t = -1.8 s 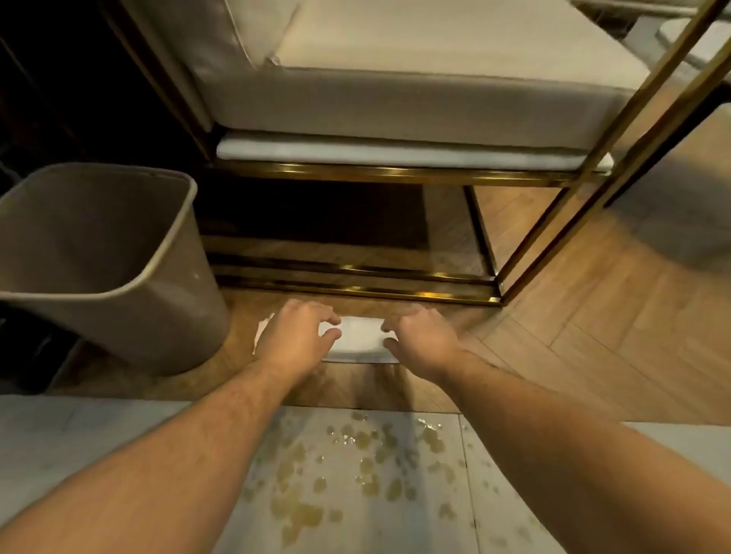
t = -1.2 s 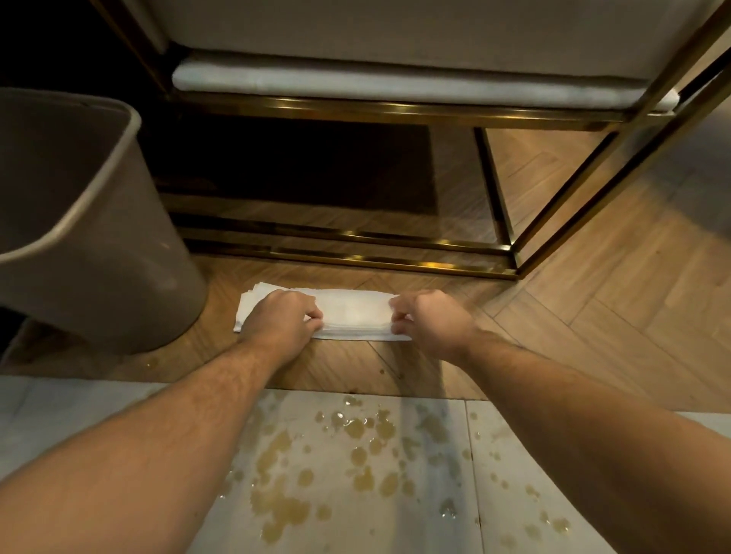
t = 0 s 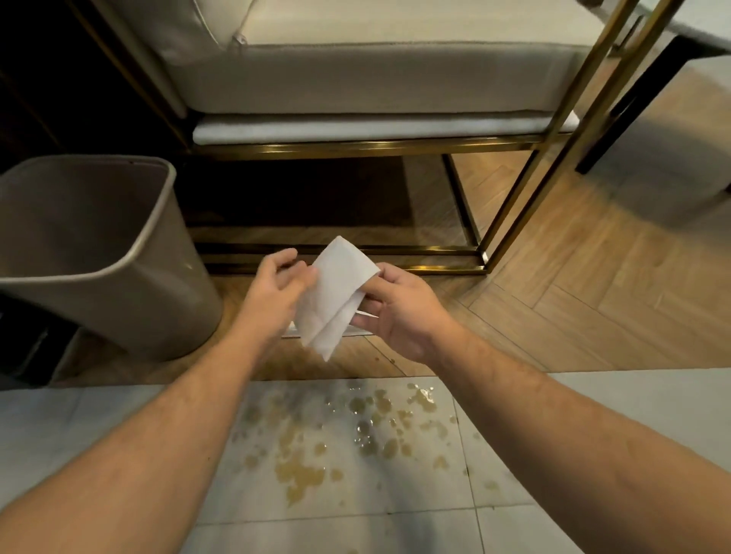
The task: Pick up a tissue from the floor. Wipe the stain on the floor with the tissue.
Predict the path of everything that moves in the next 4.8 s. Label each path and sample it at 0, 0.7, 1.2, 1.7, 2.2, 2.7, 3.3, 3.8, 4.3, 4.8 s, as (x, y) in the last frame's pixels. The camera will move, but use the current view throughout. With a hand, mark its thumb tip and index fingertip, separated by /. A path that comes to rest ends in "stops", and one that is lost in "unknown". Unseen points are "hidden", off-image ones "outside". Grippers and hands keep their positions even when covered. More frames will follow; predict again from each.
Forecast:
white paper tissue: (335, 295) (532, 337) (536, 380) (462, 380) (458, 383) (293, 378) (157, 390) (344, 418) (391, 411) (507, 415)
left hand: (314, 267)/(304, 256) (384, 365)/(384, 347) (396, 403)/(390, 361) (409, 394)/(401, 365) (472, 400)/(474, 365) (299, 396)/(305, 363) (141, 429)/(146, 401) (341, 444)/(344, 401) (357, 466)/(363, 446) (432, 454)/(438, 419)
right hand: (355, 280)/(351, 277) (554, 328)/(564, 329) (510, 388)/(539, 369) (472, 397)/(476, 359) (534, 438)/(542, 398) (496, 428)/(495, 392) (419, 447)/(409, 432) (408, 446)/(398, 420) (372, 443)/(374, 399) (511, 444)/(499, 400)

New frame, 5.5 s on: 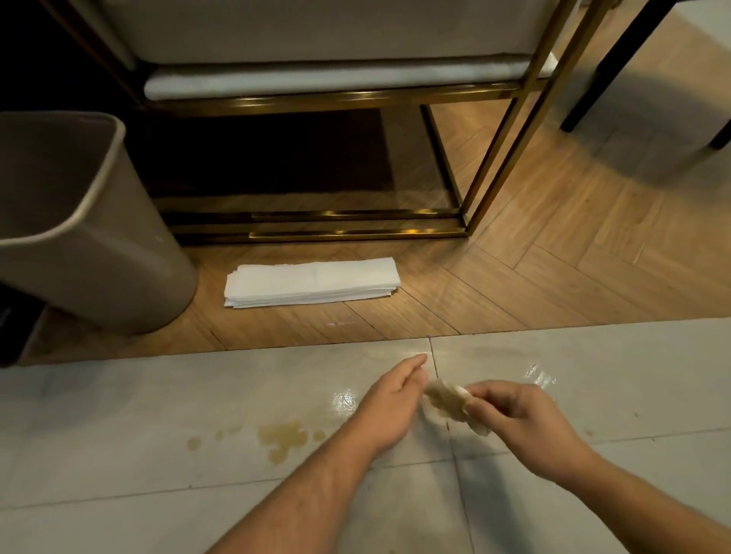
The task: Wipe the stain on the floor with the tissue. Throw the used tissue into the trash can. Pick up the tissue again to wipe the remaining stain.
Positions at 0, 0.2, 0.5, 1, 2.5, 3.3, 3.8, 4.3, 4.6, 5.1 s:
white paper tissue: (453, 403) (406, 373) (299, 330) outside hidden hidden hidden hidden hidden hidden
white paper tissue: (312, 280) (312, 280) (312, 280) (312, 280) (312, 280) (329, 275) (334, 220) (364, 309) (455, 361) (535, 403)
left hand: (425, 372)/(432, 357) (391, 352)/(405, 358) (312, 313)/(313, 312) outside (322, 276)/(316, 257) (317, 270)/(316, 269) (329, 231)/(331, 221) (374, 287)/(372, 272) (457, 351)/(458, 330) (535, 427)/(536, 394)
right hand: (465, 401)/(452, 405) (425, 363)/(415, 365) (314, 326)/(305, 325) outside (349, 279)/(350, 263) (346, 277)/(348, 273) (340, 223)/(329, 212) (383, 287)/(378, 276) (486, 338)/(492, 328) (555, 461)/(547, 441)

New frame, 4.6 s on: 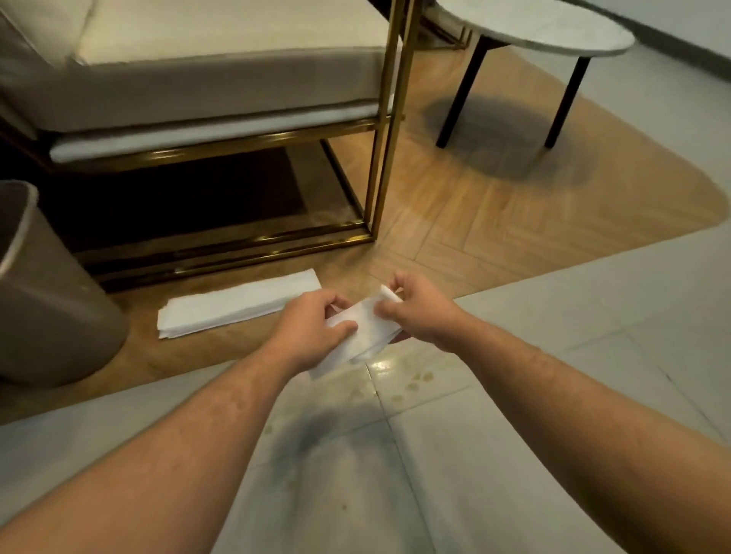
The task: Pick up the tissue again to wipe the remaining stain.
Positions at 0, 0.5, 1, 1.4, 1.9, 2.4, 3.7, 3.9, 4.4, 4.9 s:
white paper tissue: (360, 331) (418, 362) (515, 352) (403, 354) (344, 361) (426, 358) (148, 415) (149, 413) (138, 418) (157, 424)
left hand: (357, 321)/(355, 305) (438, 373)/(437, 349) (422, 361)/(416, 342) (404, 362)/(404, 340) (353, 377)/(352, 347) (426, 357)/(428, 332) (98, 448)/(94, 427) (97, 446)/(87, 433) (107, 437)/(100, 430) (104, 455)/(106, 448)
right hand: (375, 306)/(379, 298) (460, 397)/(454, 385) (515, 372)/(528, 352) (417, 382)/(423, 351) (366, 394)/(361, 373) (444, 369)/(439, 351) (134, 435)/(116, 412) (124, 438)/(100, 416) (128, 416)/(119, 415) (139, 415)/(136, 417)

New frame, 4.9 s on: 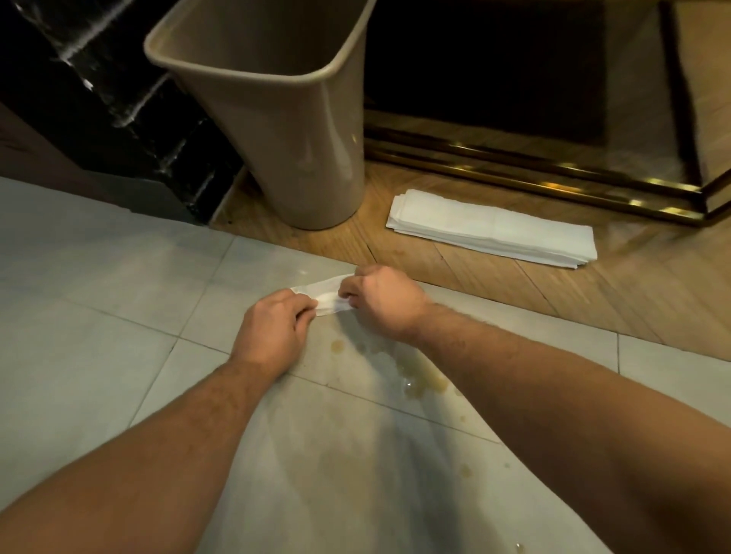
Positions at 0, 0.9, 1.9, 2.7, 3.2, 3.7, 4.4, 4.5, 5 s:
white paper tissue: (328, 297) (539, 398) (636, 406) (459, 474) (491, 488) (517, 383) (595, 368) (551, 352) (331, 293)
left hand: (310, 312)/(313, 306) (523, 399)/(519, 396) (623, 421)/(624, 409) (444, 497)/(446, 486) (464, 486)/(478, 482) (511, 391)/(512, 350) (618, 430)/(610, 371) (574, 415)/(565, 358) (354, 329)/(343, 287)
right hand: (350, 294)/(344, 293) (553, 425)/(535, 415) (654, 421)/(641, 402) (478, 488)/(459, 460) (507, 492)/(492, 490) (539, 390)/(530, 375) (628, 394)/(621, 387) (579, 374)/(574, 373) (355, 307)/(349, 297)

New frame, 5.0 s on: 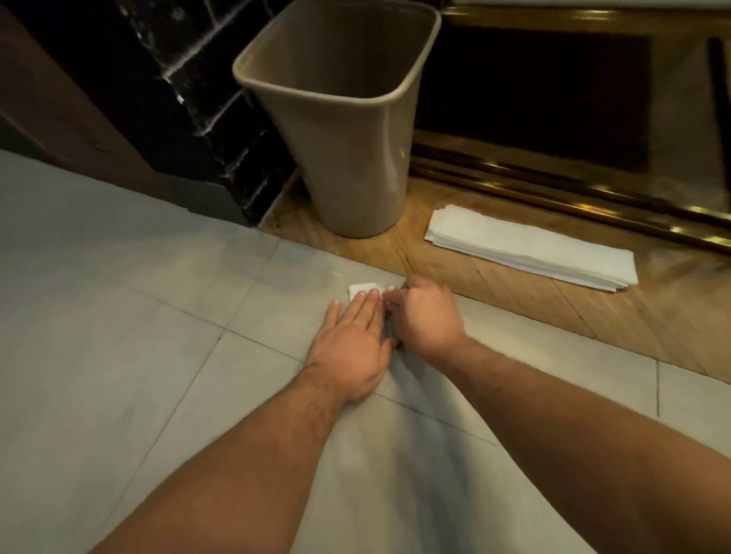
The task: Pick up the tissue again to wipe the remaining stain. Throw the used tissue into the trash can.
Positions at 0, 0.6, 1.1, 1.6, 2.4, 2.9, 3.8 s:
white paper tissue: (370, 298) (382, 375) (639, 471) (715, 405) (547, 334) (504, 308) outside
left hand: (391, 334)/(381, 294) (387, 408)/(390, 388) (629, 508)/(640, 485) (722, 428)/(730, 403) (537, 354)/(534, 345) (494, 324)/(494, 322) outside
right hand: (392, 313)/(386, 304) (406, 406)/(407, 403) (656, 509)/(660, 501) outside/(725, 426) (560, 367)/(550, 354) (519, 322)/(504, 315) outside

